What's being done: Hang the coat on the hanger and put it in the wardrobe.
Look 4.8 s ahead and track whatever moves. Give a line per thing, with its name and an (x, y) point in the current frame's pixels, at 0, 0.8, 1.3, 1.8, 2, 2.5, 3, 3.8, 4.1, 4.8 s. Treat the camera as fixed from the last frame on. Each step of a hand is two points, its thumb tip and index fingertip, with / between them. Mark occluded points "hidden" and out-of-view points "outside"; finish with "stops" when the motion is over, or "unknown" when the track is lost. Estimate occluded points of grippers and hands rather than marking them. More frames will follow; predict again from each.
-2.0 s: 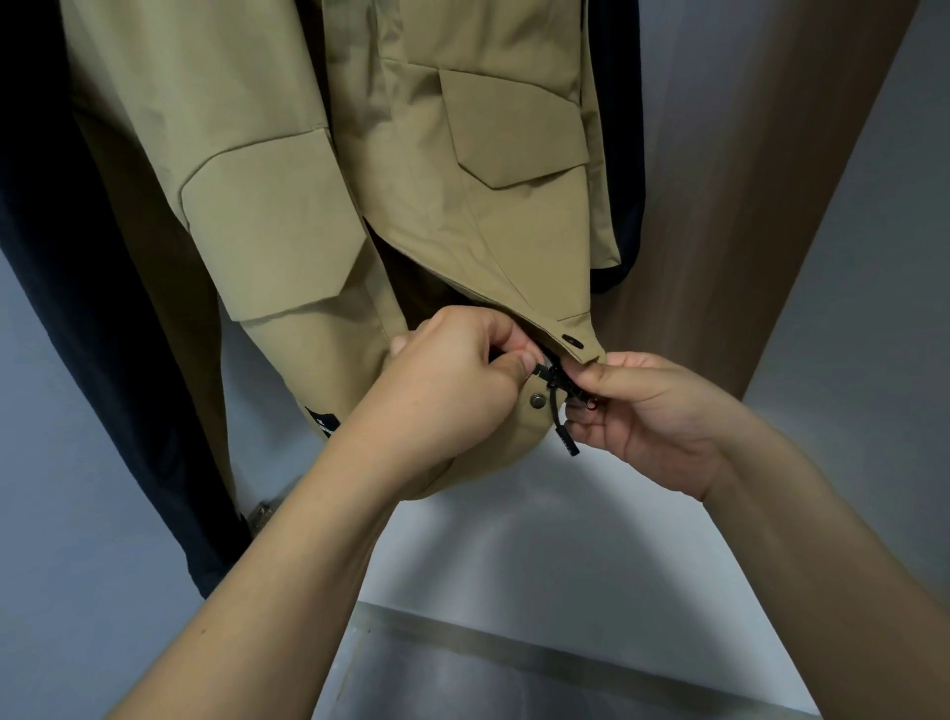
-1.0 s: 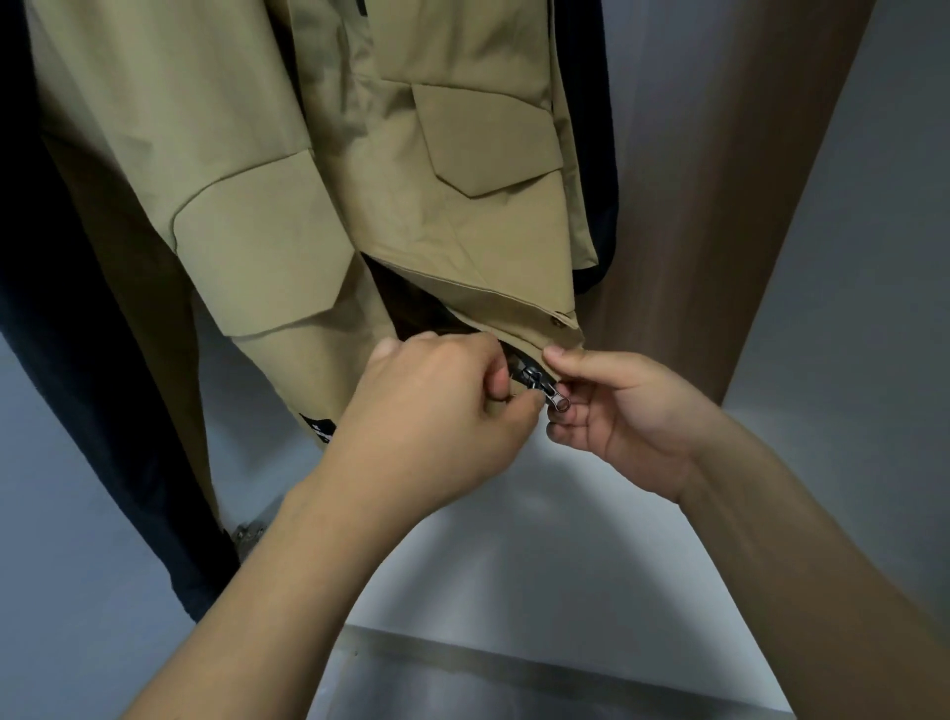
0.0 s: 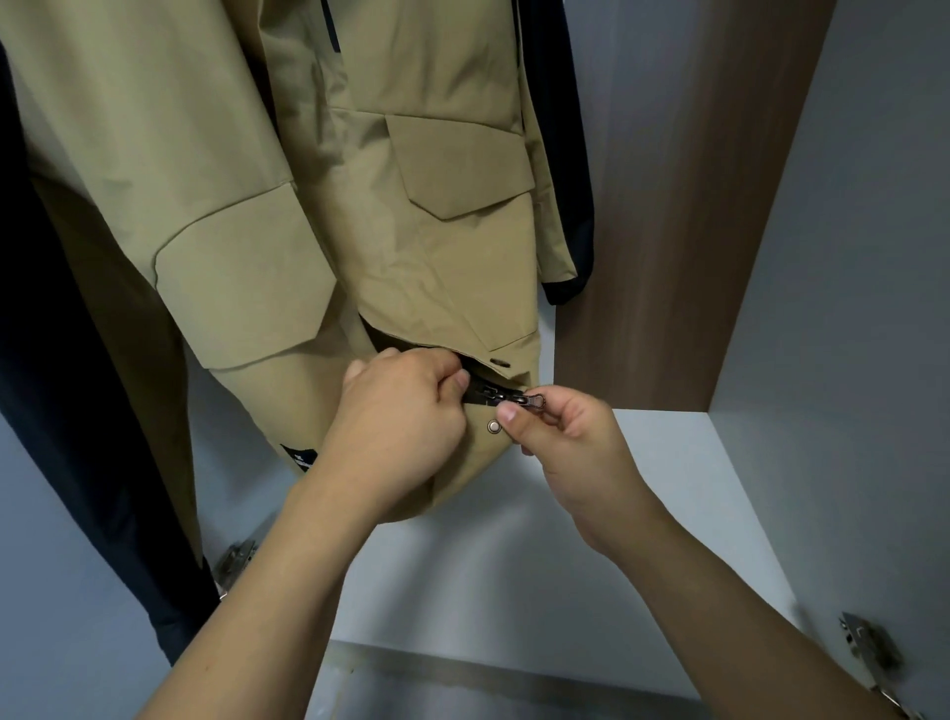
khaki and black coat: (282, 134) (291, 110) (279, 83) (270, 27) outside (300, 88) (273, 25) outside outside outside
left hand: (455, 364)/(450, 396) (466, 327)/(447, 360) (482, 293)/(472, 290) (480, 234)/(471, 243) (420, 120)/(411, 113) outside outside outside outside outside
right hand: (501, 406)/(492, 411) (570, 372)/(558, 384) (524, 412)/(547, 416) (522, 330)/(535, 342) (521, 316)/(541, 324) (450, 191)/(469, 207) (376, 55)/(403, 62) outside outside outside

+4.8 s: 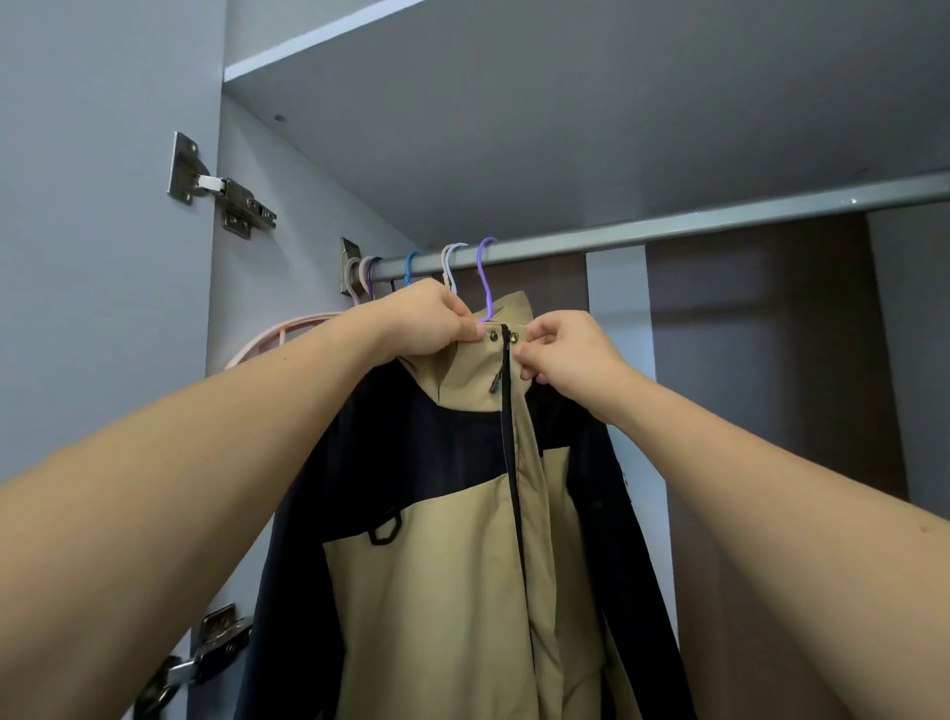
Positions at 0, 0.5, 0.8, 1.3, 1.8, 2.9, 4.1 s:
khaki and black coat: (468, 594) (469, 606) (469, 603) (468, 607) (433, 521) (434, 594) (438, 596)
left hand: (486, 331)/(481, 340) (505, 339)/(482, 345) (499, 317)/(482, 339) (524, 368)/(511, 331) outside outside outside
right hand: (517, 348)/(516, 355) (532, 377)/(496, 358) (550, 402)/(515, 378) (543, 488)/(552, 424) outside outside outside

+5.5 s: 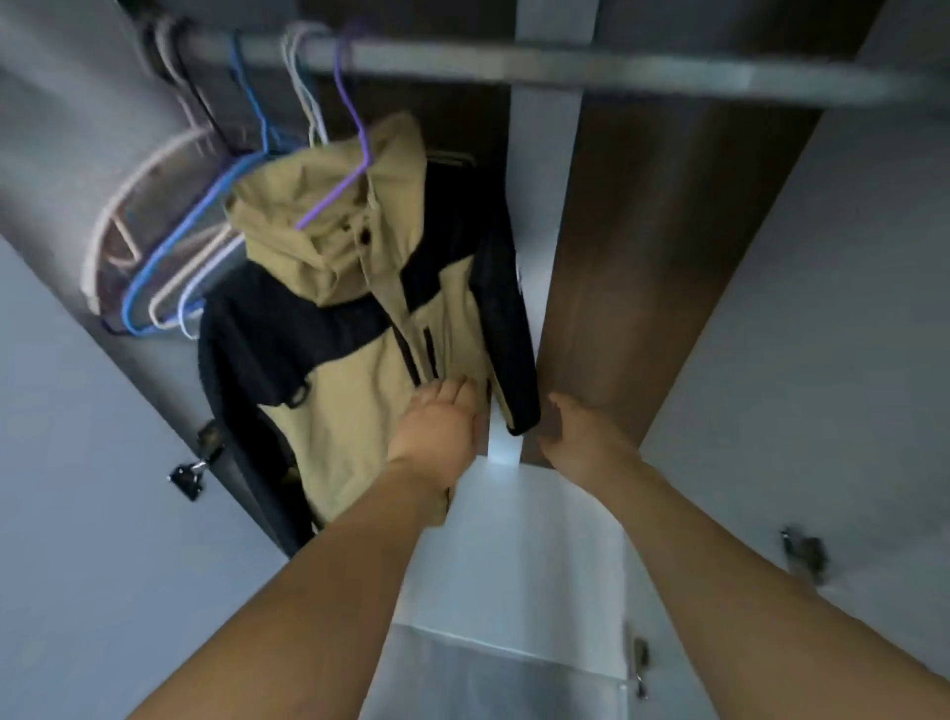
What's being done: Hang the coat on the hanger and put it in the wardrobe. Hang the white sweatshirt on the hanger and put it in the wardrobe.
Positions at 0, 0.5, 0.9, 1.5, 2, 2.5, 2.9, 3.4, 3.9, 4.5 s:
khaki and black coat: (371, 379) (356, 416) stops
left hand: (473, 418)/(471, 375) (475, 298)/(466, 229) (465, 405)/(485, 321) unknown
right hand: (543, 433)/(551, 393) (639, 390)/(666, 300) (707, 588)/(769, 460) unknown

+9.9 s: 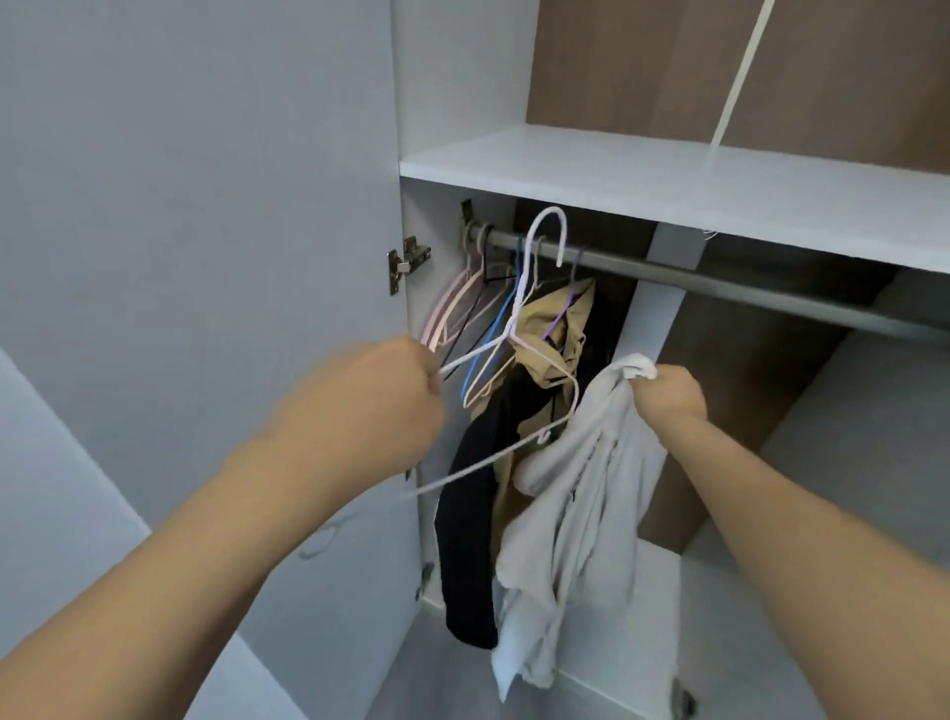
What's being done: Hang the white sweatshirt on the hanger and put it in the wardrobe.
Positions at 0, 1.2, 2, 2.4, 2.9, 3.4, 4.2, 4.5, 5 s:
white sweatshirt with red stripes: (579, 512) (685, 615) (745, 509) (777, 562) (698, 592) (691, 544) (697, 560) (708, 553) (658, 544)
white hanger: (482, 393) (650, 512) (725, 254) (797, 273) (907, 348) outside (822, 368) (879, 257) (744, 301)
left hand: (425, 372)/(433, 390) (598, 506)/(626, 537) (622, 547)/(548, 520) (620, 547)/(618, 547) (509, 343)/(497, 335) (485, 249)/(465, 231) (545, 277)/(538, 260) (769, 275)/(754, 265) (618, 378)/(617, 400)
right hand: (642, 378)/(637, 393) (725, 400)/(713, 427) (784, 260)/(794, 246) (852, 288)/(872, 288) (894, 382)/(917, 424) (918, 362)/outside (802, 381)/(860, 420) (801, 360)/(861, 383) (721, 353)/(734, 392)

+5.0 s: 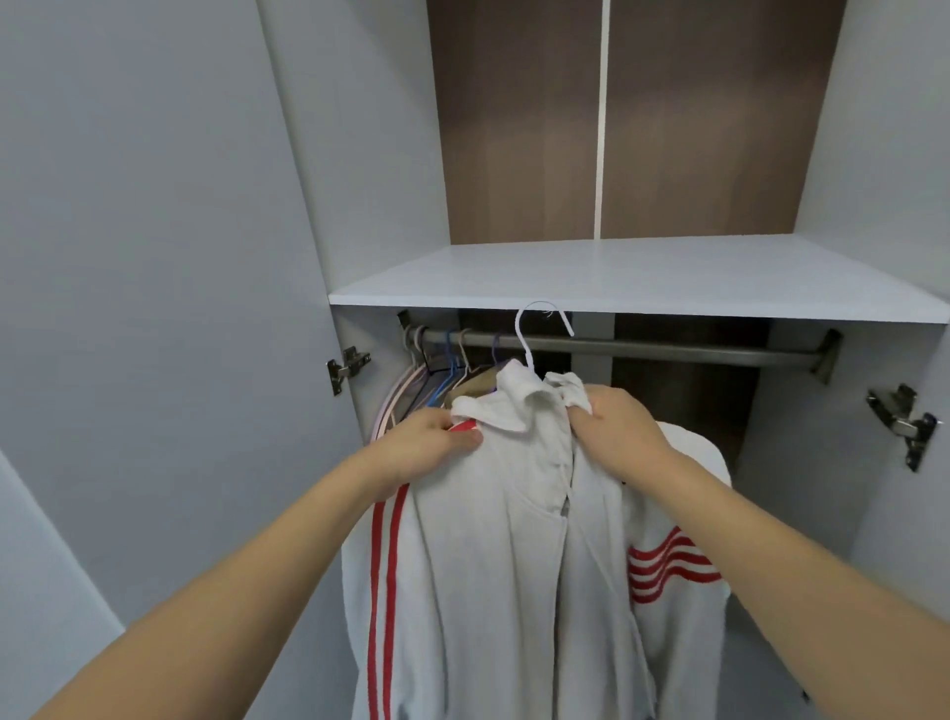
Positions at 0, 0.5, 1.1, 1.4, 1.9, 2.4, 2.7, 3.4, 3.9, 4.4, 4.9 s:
white sweatshirt with red stripes: (534, 564) (516, 510) (511, 486) (509, 511) (494, 506) (497, 553) (507, 565) (501, 601) (504, 610) stops
white hanger: (528, 359) (498, 335) (515, 364) (517, 393) hidden hidden hidden hidden hidden hidden hidden
left hand: (482, 431)/(484, 448) (488, 397)/(483, 400) (500, 408)/(497, 416) (495, 453)/(493, 425) (516, 606)/(513, 589) (540, 640)/(537, 654) (557, 652)/(558, 650) (537, 657)/(543, 664) (546, 661)/(539, 678) (546, 657)/(536, 679) (551, 663)/(544, 672)
right hand: (562, 399)/(579, 428) (549, 391)/(545, 409) (559, 438)/(563, 433) (556, 472)/(555, 472) (559, 580)/(561, 576) (586, 642)/(585, 645) (597, 647)/(601, 659) (560, 673)/(555, 674) (564, 674)/(558, 661) stops

